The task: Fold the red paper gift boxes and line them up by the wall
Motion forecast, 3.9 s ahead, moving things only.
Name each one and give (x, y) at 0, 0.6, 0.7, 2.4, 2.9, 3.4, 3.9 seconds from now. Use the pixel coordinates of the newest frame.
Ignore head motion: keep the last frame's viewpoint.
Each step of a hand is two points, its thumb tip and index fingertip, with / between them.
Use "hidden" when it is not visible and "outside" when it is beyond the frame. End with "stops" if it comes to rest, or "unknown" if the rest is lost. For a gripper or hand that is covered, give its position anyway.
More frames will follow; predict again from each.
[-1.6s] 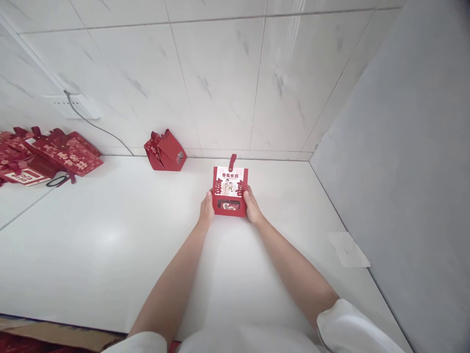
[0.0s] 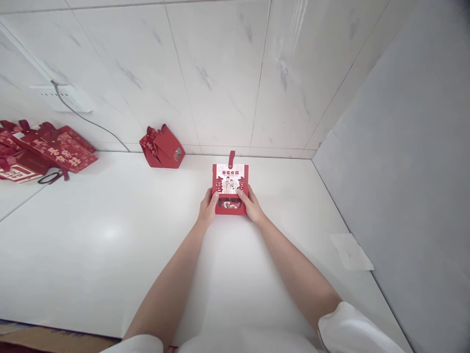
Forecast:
right hand: (239, 190)/(237, 184) (239, 190)/(237, 184) (239, 190)/(237, 184) (239, 194)/(236, 178) (239, 194)/(236, 178) (240, 193)/(235, 179) (240, 191)/(251, 176)

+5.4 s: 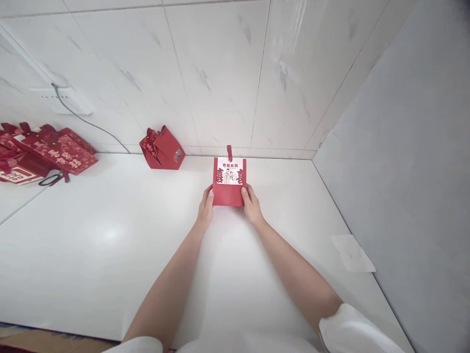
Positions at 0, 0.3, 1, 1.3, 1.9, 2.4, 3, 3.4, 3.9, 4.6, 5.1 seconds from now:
red gift box with white illustrated label: (229, 181) (229, 181) (234, 180) (223, 179) (219, 182) (218, 186) stops
left hand: (212, 191)/(214, 185) (211, 191)/(215, 185) (232, 205)/(216, 181) (225, 201)/(209, 181) (205, 191)/(217, 184) (199, 189)/(230, 191) (200, 189)/(230, 192) (203, 190)/(231, 194) (203, 190)/(230, 193) (204, 190)/(230, 194) (219, 205)/(223, 193)
right hand: (244, 188)/(240, 182) (243, 188)/(240, 182) (240, 192)/(253, 178) (237, 196)/(240, 181) (227, 203)/(231, 183) (227, 202)/(236, 180) (227, 203)/(238, 180) (230, 199)/(237, 182) (230, 199)/(237, 183) (230, 199)/(237, 183) (238, 195)/(236, 188)

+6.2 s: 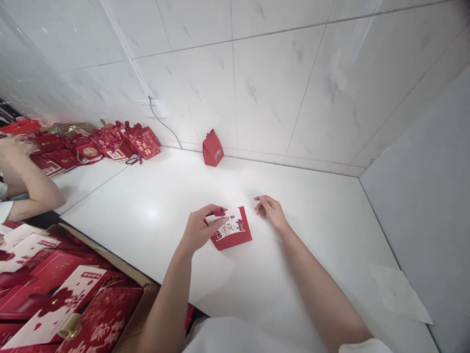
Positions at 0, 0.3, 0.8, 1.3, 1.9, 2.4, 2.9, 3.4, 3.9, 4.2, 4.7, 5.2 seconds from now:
red gift box with white illustrated label: (231, 228) (227, 206) (229, 210) (242, 190) (245, 187) (245, 188) (245, 186) (242, 191) (233, 182) (248, 188) (240, 194) (238, 194)
left hand: (226, 220)/(226, 211) (219, 201)/(215, 196) (215, 203)/(217, 198) (237, 203)/(234, 194) (236, 195)/(236, 190) (235, 194)/(236, 190) (237, 194)/(238, 194) (228, 194)/(230, 181) (226, 186)/(227, 181) (236, 190)/(237, 182) (230, 190)/(226, 181) (238, 190)/(237, 176)
right hand: (261, 196)/(255, 201) (260, 196)/(255, 201) (258, 198)/(254, 202) (262, 194)/(255, 194) (258, 196)/(259, 196) (259, 196)/(258, 196) (259, 195)/(259, 196) (265, 193)/(260, 190) (264, 194)/(261, 192) (262, 194)/(262, 183) (268, 193)/(260, 187) (271, 191)/(267, 187)

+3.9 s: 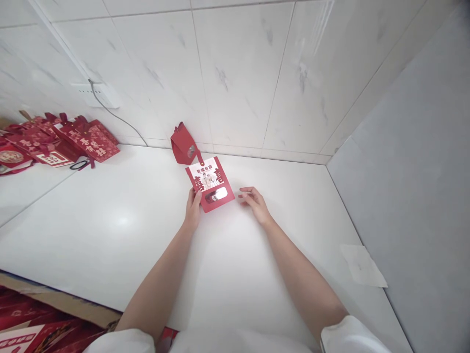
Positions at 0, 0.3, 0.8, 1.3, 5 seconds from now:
red gift box with white illustrated label: (210, 184) (226, 189) (219, 197) (217, 200) hidden
left hand: (202, 191)/(203, 184) (214, 193)/(215, 183) (207, 193)/(203, 184) (216, 196)/(214, 179) unknown
right hand: (244, 194)/(240, 192) (242, 194)/(241, 182) (248, 193)/(239, 187) (250, 190)/(246, 186) (244, 201)/(240, 203)

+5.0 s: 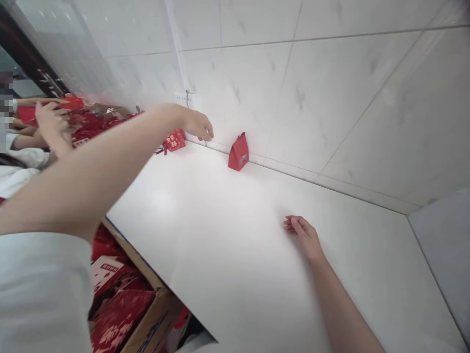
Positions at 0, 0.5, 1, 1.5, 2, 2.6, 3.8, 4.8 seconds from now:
plain red gift box with window: (239, 154) (242, 150) (265, 179) (282, 199) (283, 199) (317, 205) (294, 196) (299, 194)
right hand: (294, 218)/(287, 220) (292, 210)/(285, 213) (290, 211)/(299, 198) (291, 213)/(295, 197) (298, 212)/(294, 201) (328, 210)/(311, 202) (310, 207)/(304, 198) (295, 212)/(303, 202)

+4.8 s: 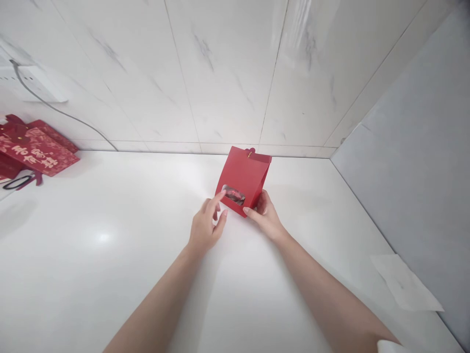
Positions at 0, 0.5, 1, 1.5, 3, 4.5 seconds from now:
plain red gift box with window: (243, 181) (243, 182) (241, 185) (243, 181) (220, 196) outside
left hand: (226, 212)/(223, 192) (230, 219)/(236, 202) (230, 219)/(233, 205) (230, 218)/(238, 200) (232, 215)/(207, 184) (139, 178)/(114, 158)
right hand: (244, 206)/(250, 189) (244, 207)/(251, 190) (248, 212)/(258, 190) (249, 208)/(259, 190) (234, 217)/(232, 198) (235, 221)/(229, 215)

